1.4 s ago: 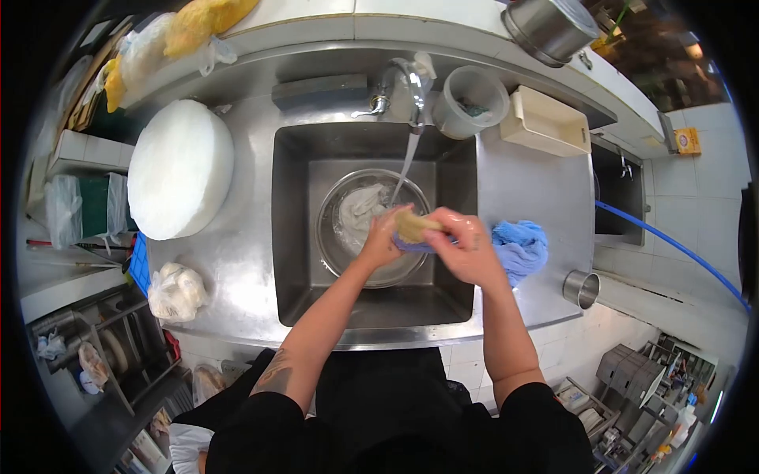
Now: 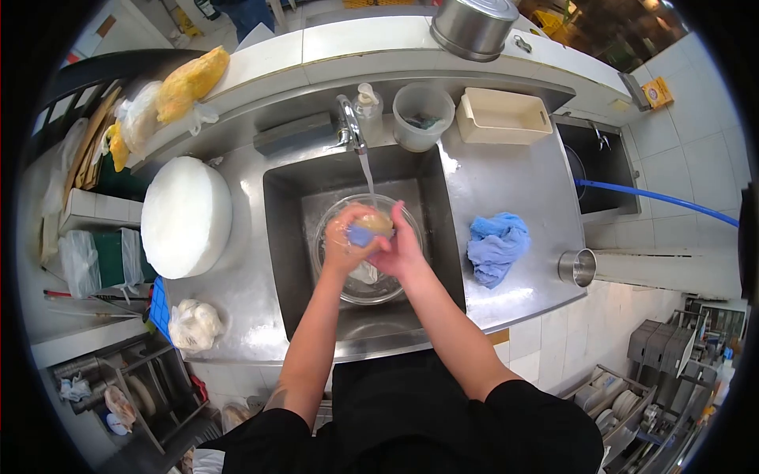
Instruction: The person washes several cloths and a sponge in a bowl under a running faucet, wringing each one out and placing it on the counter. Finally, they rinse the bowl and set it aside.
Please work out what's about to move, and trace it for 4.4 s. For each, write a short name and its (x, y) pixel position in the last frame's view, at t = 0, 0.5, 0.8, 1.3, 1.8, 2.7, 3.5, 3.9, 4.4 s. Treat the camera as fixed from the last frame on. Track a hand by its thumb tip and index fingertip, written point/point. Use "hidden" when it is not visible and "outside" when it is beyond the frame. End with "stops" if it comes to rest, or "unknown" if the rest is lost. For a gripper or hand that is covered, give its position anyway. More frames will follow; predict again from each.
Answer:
blue and yellowish cloth: (369, 228) (353, 235) (349, 228) (439, 225) (500, 224) (498, 218) stops
white and grey cloth bundle: (363, 268) (363, 268) (363, 268) (363, 268) (368, 241) (362, 217) (365, 242) (335, 250) (393, 236)
left hand: (390, 244)/(371, 212) (350, 191)/(359, 198) (381, 230)/(369, 227) (394, 265)/(389, 265) (367, 255)/(369, 247) (354, 211)/(350, 203) (358, 281)/(361, 275) (356, 272)/(348, 243) (359, 250)/(362, 230)
right hand: (395, 204)/(367, 208) (352, 236)/(349, 229) (338, 273)/(342, 270) (351, 289)/(348, 284) (476, 227)/(484, 204) (403, 226)/(403, 221) (372, 284)/(366, 270) (343, 265)/(346, 260) (428, 225)/(431, 223)

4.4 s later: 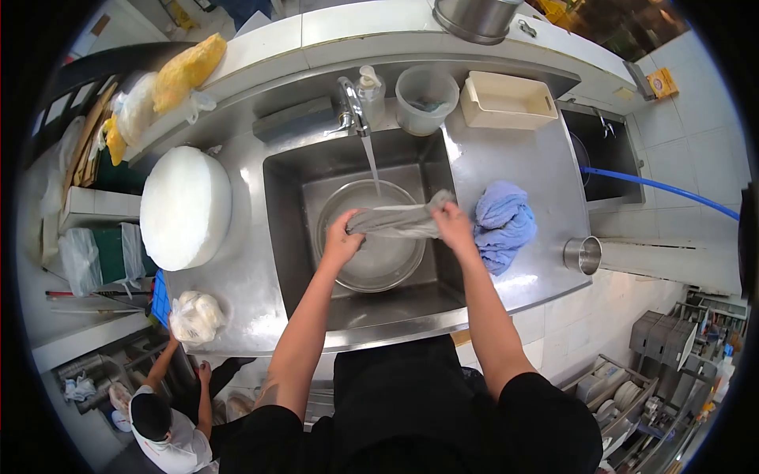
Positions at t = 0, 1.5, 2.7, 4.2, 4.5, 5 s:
white and grey cloth bundle: (397, 220) (363, 223) hidden (517, 231) (523, 230) (525, 231)
left hand: (363, 237)/(365, 215) (385, 233)/(359, 200) (371, 259)/(368, 254) (337, 269)/(335, 267) (336, 252)/(336, 250) (348, 241)/(340, 244)
right hand: (432, 210)/(435, 208) (373, 195)/(347, 198) (328, 277)/(320, 266) (507, 249)/(523, 223) (503, 244)/(518, 218) (507, 250)/(521, 224)

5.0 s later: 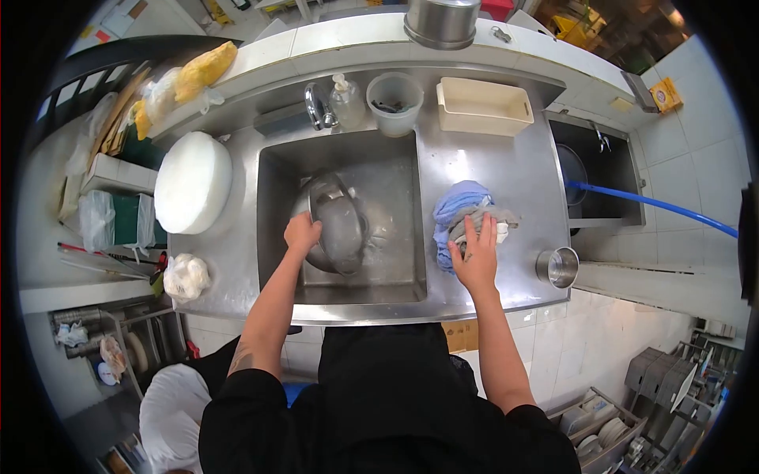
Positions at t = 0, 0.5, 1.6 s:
stainless steel bowl: (332, 223) (307, 211) (230, 292)
left hand: (315, 224)/(309, 226) (285, 239)/(287, 240) (211, 337)/(206, 337)
right hand: (453, 244)/(469, 218) (458, 252)/(470, 224) (394, 258)/(390, 241)

